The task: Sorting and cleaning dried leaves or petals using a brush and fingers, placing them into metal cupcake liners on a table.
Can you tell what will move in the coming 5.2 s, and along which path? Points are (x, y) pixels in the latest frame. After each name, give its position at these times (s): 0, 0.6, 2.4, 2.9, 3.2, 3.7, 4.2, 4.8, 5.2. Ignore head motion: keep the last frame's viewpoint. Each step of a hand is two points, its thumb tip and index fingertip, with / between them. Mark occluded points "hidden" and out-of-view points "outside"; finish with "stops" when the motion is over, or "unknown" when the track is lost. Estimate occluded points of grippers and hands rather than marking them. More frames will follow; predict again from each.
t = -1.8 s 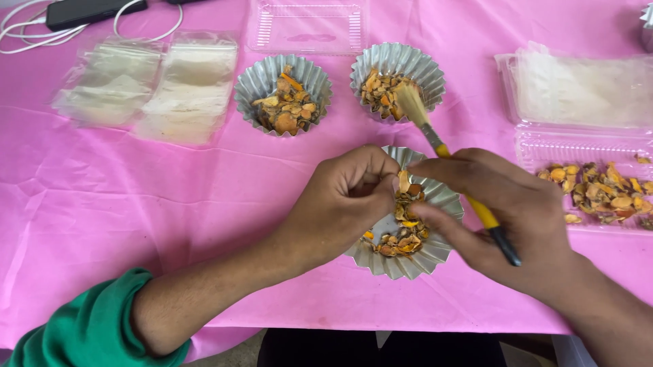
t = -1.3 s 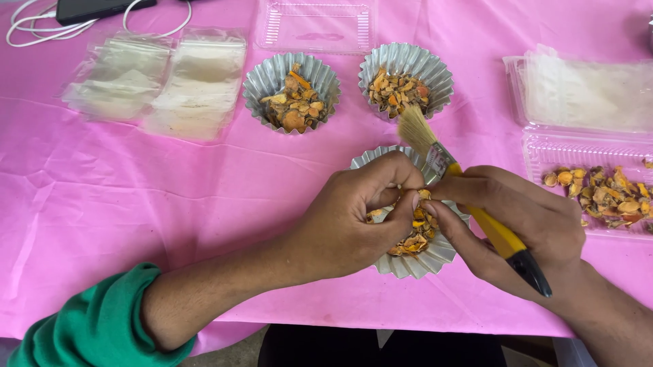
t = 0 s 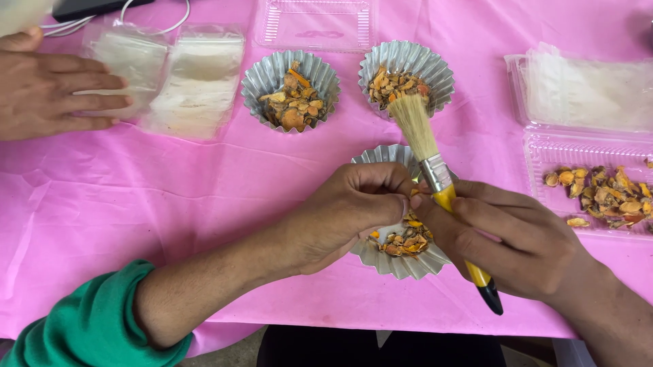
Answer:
yellow-handled paintbrush: (445, 199) (506, 221) hidden (465, 174) (467, 176) (463, 178) (465, 179) (519, 222) (519, 211)
small dried orange slice: (414, 194) (391, 158) hidden hidden hidden hidden hidden hidden hidden
pale orange dried slice: hidden hidden hidden (426, 201) (425, 198) (423, 199) (424, 199) (400, 160) (400, 162)
left hand: (407, 210)/(410, 206) (384, 178)/(371, 182) (338, 215)/(366, 224) (427, 199)/(414, 214) (422, 190)/(427, 202) (411, 201)/(406, 213) (412, 210)/(403, 214) (393, 177)/(376, 183) (390, 183)/(376, 185)
right hand: (434, 222)/(426, 208) (517, 223)/(474, 198) unknown

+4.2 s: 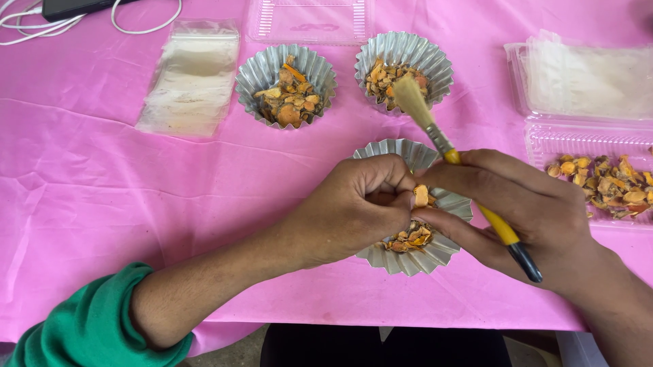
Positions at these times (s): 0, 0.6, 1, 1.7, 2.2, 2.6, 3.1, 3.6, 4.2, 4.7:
yellow-handled paintbrush: (462, 173) (517, 216) (517, 205) (480, 175) (465, 181) (511, 201) (501, 215) (543, 185) (584, 119) (601, 99)
pale orange dried slice: (420, 195) (395, 155) (395, 157) (424, 184) (418, 184) (398, 161) (393, 158) (400, 162) (524, 136) hidden
left hand: (409, 205)/(399, 210) (389, 173)/(371, 179) (386, 178)/(371, 181) (408, 193)/(401, 204) (410, 188)/(407, 200) (390, 168)/(378, 185) (385, 166)/(379, 180) (394, 170)/(398, 178) (397, 184)/(396, 186) (386, 186)/(383, 196)
right hand: (416, 219)/(426, 178) (517, 228)/(486, 192) (523, 220)/(485, 183) (434, 187)/(433, 178) (437, 194)/(434, 189) (499, 210)/(485, 187) (490, 219)/(467, 193) (518, 203)/(488, 225) (515, 149)/(547, 138) (577, 113)/(537, 101)

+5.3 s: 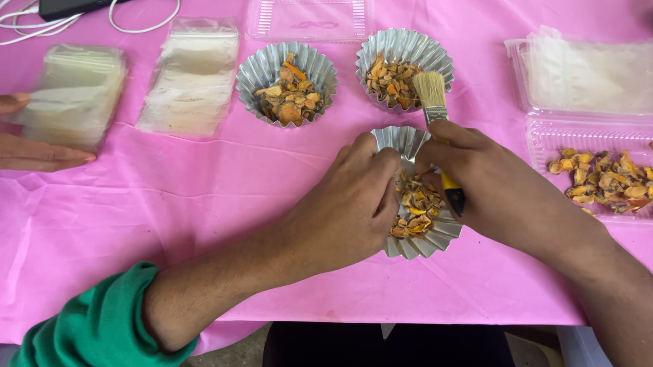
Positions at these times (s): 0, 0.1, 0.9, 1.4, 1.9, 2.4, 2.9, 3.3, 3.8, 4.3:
yellow-handled paintbrush: (441, 143) (454, 138) (456, 172) (514, 196) (477, 237) (497, 161) (471, 166) (469, 186) (547, 160) (510, 197)
reddish-orange dried slice: hidden hidden (415, 178) (398, 155) (383, 144) (394, 156) (431, 175) (423, 172) (397, 150) (390, 150)
left hand: (392, 183)/(387, 191) (400, 178)/(396, 187) (401, 193)/(390, 197) (394, 180)/(375, 181) (384, 169)/(361, 175) (387, 175)/(363, 182) (414, 183)/(411, 189) (406, 208)/(398, 202) (392, 178)/(371, 175) (388, 172)/(371, 174)
right hand: (449, 190)/(423, 177) (431, 173)/(423, 164) (433, 179)/(424, 172) (552, 214)/(508, 183) (483, 238)/(457, 214) (489, 186)/(464, 162) (432, 184)/(434, 171) (429, 185)/(429, 177) (581, 160)/(552, 145) (519, 184)/(508, 167)

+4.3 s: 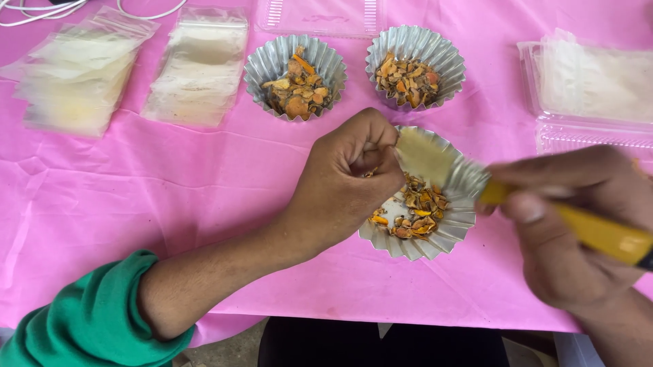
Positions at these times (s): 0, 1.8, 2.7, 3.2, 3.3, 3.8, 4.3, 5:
yellow-handled paintbrush: (520, 202) hidden (436, 175) (435, 184) (433, 187) (431, 186) (487, 167) (558, 161)
brownish-orange dried slice: hidden hidden hidden hidden hidden hidden (430, 186) (409, 167)
left hand: (395, 172)/(379, 172) (408, 205)/(407, 209) (383, 177)/(379, 185) (377, 171)/(377, 176) (378, 171)/(377, 178) (387, 175)/(385, 183) (420, 194)/(415, 201) (400, 188)/(389, 184)

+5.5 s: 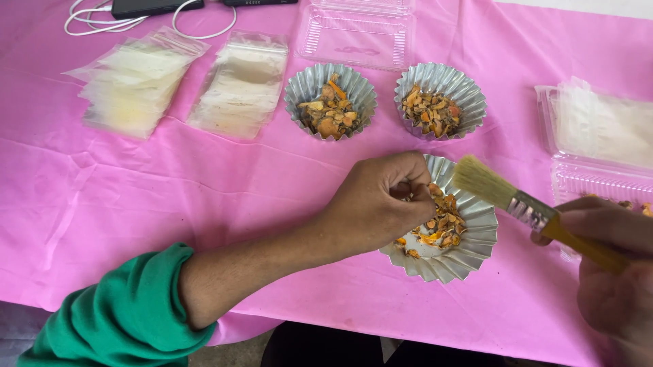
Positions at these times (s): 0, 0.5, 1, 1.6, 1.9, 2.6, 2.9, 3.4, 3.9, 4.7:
yellow-handled paintbrush: (551, 224) (525, 256) (488, 214) (499, 205) (543, 198) (562, 219) (558, 232) (560, 195) (513, 207) (527, 191)
brownish-orange dried slice: (435, 191) (429, 187) (447, 212) (466, 216) (450, 202) (437, 197) (435, 199) (452, 203) (466, 220) hidden
left hand: (421, 207)/(413, 206) (420, 201)/(409, 201) (432, 228)/(429, 238) (457, 230)/(444, 241) (434, 213)/(418, 224) (420, 209)/(403, 219) (421, 210)/(400, 215) (431, 225)/(424, 232) (451, 222)/(443, 233) (400, 196)/(412, 195)
right hand: (567, 209)/(532, 241) (566, 270)/(505, 234) (456, 245)/(453, 221) (464, 231)/(469, 202) (542, 203)/(537, 182) (568, 247)/(531, 210) (566, 253)/(524, 219) (542, 210)/(509, 183) (475, 237)/(477, 213) (554, 238)/(475, 215)

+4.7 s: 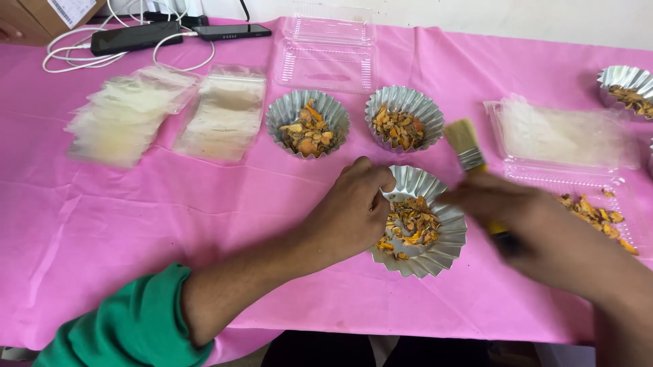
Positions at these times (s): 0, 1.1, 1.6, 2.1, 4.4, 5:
yellow-handled paintbrush: (482, 189) (444, 179) (434, 184) (434, 179) (452, 174) (444, 176)
left hand: (377, 201)/(388, 200) (377, 199)/(381, 205) (376, 199)/(378, 206) (378, 202)/(377, 208) (245, 364)/(253, 356) (119, 101)/(149, 60)
right hand: (508, 226)/(441, 212) (451, 228)/(406, 203) (424, 233)/(407, 221) (412, 219)/(406, 219) (432, 212)/(427, 212) (445, 214)/(438, 217)

